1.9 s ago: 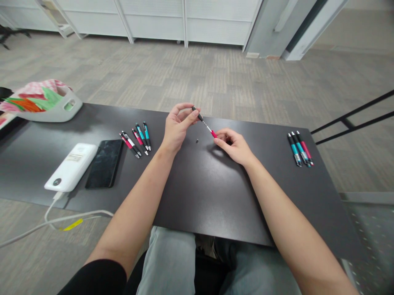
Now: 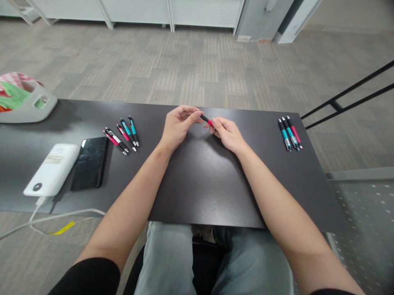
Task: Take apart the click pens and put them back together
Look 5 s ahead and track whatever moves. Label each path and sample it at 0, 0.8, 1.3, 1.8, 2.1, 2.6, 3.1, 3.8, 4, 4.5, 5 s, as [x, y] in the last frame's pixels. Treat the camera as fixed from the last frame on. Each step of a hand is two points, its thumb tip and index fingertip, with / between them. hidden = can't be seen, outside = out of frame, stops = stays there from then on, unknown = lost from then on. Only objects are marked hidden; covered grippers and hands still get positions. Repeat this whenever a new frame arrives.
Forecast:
small metal pen tip: hidden hidden hidden hidden hidden hidden hidden [191, 111] [195, 114] [196, 116] [197, 118]
left hand: [205, 111]/[198, 113] [208, 112]/[199, 113] [210, 115]/[202, 110] [208, 116]/[200, 115] [211, 117]/[201, 116] [209, 121]/[202, 113] [195, 129]/[188, 127] [197, 110]/[191, 110] [201, 116]/[193, 114] [203, 118]/[196, 116] [204, 120]/[196, 118]
right hand: [209, 116]/[208, 129] [207, 119]/[209, 128] [208, 119]/[209, 128] [208, 119]/[207, 129] [205, 123]/[208, 126] [209, 119]/[208, 127] [211, 117]/[211, 121] [206, 124]/[210, 125] [204, 125]/[209, 125] [207, 119]/[208, 128] [205, 123]/[209, 128]

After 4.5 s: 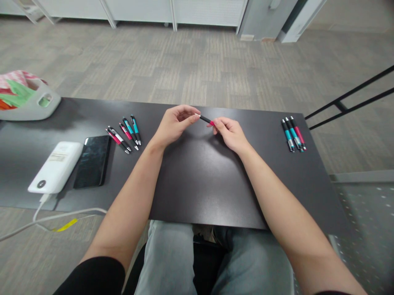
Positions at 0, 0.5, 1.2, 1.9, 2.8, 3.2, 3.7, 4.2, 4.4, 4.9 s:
pink click pen: [212, 124] [211, 123] [210, 124] [211, 124] [212, 124] [216, 120] [217, 118] [244, 110] [275, 120] [284, 135]
black pen grip section: [205, 119] [205, 120] [204, 122] [205, 121] [205, 121] [207, 119] [207, 117] [238, 102] [271, 112] [280, 127]
small metal pen tip: [199, 116] [200, 117] [199, 119] [200, 119] [200, 119] [200, 119] [201, 116] [236, 97] [269, 106] [280, 121]
left hand: [206, 118]/[198, 115] [207, 120]/[198, 117] [208, 116]/[196, 120] [204, 115]/[198, 123] [201, 115]/[196, 124] [199, 120]/[198, 121] [204, 118]/[199, 117] [200, 112]/[192, 103] [201, 117]/[197, 109] [202, 121]/[200, 118]
right hand: [210, 118]/[210, 128] [207, 123]/[211, 127] [204, 126]/[209, 130] [205, 122]/[207, 130] [206, 122]/[210, 129] [217, 115]/[226, 111] [215, 120]/[223, 118] [241, 112]/[244, 114] [275, 123]/[274, 125] [285, 138]/[289, 142]

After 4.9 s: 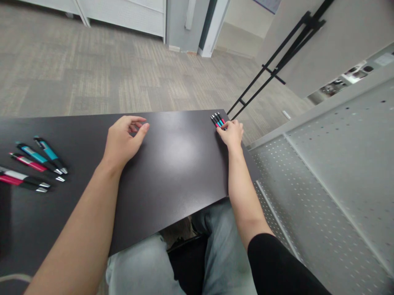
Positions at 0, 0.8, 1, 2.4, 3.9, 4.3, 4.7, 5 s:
pink click pen: [12, 180] [12, 180] [12, 180] [12, 180] [12, 180] [14, 173] [22, 157] [94, 125]
left hand: [148, 126]/[145, 123] [150, 125]/[146, 127] [146, 124]/[146, 128] [147, 124]/[146, 128] [7, 153]/outside [37, 166]/[25, 175] [28, 153]/[0, 144] [103, 123]/[61, 95]
right hand: [218, 128]/[221, 131] [222, 122]/[221, 122] [224, 126]/[220, 123] [215, 129]/[220, 121] [164, 144]/[164, 143] [163, 146]/[163, 146] [162, 146]/[163, 145] [164, 145]/[162, 142]

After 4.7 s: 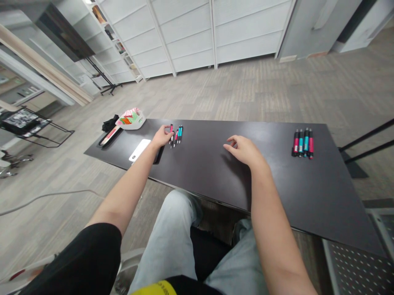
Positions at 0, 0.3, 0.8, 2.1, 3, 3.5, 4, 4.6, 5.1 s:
pink click pen: [172, 133] [193, 124] [218, 127] [229, 131] [232, 131] [237, 130] [228, 131] [222, 128] [224, 130]
black pen grip section: hidden [195, 131] [220, 134] [224, 127] [225, 128] [229, 126] [225, 126] [218, 123] [218, 124]
small metal pen tip: hidden [197, 137] [223, 141] [220, 124] [221, 126] hidden hidden hidden hidden
left hand: [173, 133]/[169, 128] [197, 124]/[188, 111] [222, 126]/[215, 115] [221, 119]/[223, 124] [222, 121]/[222, 126] [219, 135]/[220, 134] [225, 131]/[225, 123] [220, 122]/[224, 125] [222, 124]/[221, 127]
right hand: [223, 145]/[224, 145] [226, 146]/[226, 143] [228, 135]/[230, 136] [225, 129]/[228, 137] [227, 132]/[230, 131] [229, 128]/[231, 130] [224, 127]/[224, 136] [218, 129]/[221, 137] [220, 130]/[225, 134]

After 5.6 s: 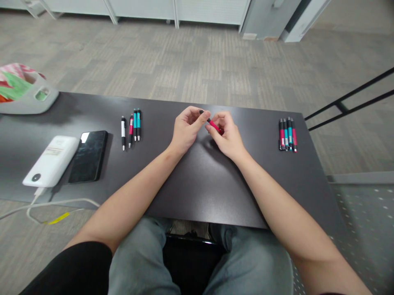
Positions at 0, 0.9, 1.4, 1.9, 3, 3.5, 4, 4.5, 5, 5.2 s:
pink click pen: [214, 125] [217, 126] [226, 121] [226, 121] [225, 121] [225, 121] [224, 123] [227, 119] stops
black pen grip section: [204, 115] [202, 114] [192, 102] [192, 104] [200, 125] stops
left hand: [212, 113]/[204, 117] [212, 107]/[201, 114] [195, 98]/[184, 104] [197, 104]/[193, 102] [205, 134]/[205, 118] [201, 133]/[202, 119] [206, 122]/[203, 110] [198, 103]/[193, 106] [209, 126]/[206, 123] [210, 128]/[209, 120]
right hand: [202, 125]/[210, 122] [203, 124]/[211, 123] [215, 116]/[218, 120] [215, 115]/[217, 120] [216, 114]/[217, 120] [216, 115]/[217, 120] [214, 116]/[216, 122] [218, 112]/[220, 119] stops

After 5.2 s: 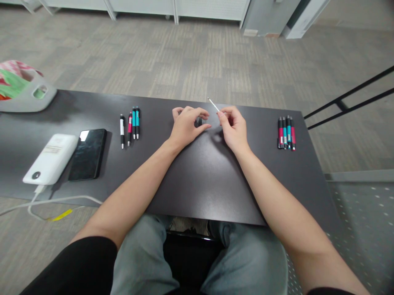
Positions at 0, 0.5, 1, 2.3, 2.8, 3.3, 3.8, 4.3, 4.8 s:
pink click pen: [225, 116] [225, 117] [224, 117] [224, 118] [231, 113] [230, 113] [229, 114] [221, 116] [229, 128]
white ink refill: [214, 106] [214, 106] [214, 106] [206, 107] [207, 120] [208, 129] [205, 123] stops
left hand: [209, 126]/[209, 118] [210, 126]/[209, 118] [205, 129]/[209, 120] [194, 100]/[191, 103] [206, 130]/[209, 133] [204, 133]/[210, 127] [207, 136]/[209, 132] [199, 117]/[200, 114] [197, 114]/[197, 114]
right hand: [216, 110]/[217, 116] [215, 110]/[218, 117] [216, 110]/[217, 117] [213, 113]/[215, 113] [221, 109]/[222, 109] [219, 107]/[221, 109] [218, 108]/[219, 111] [213, 117]/[211, 115] [223, 135]/[220, 130]

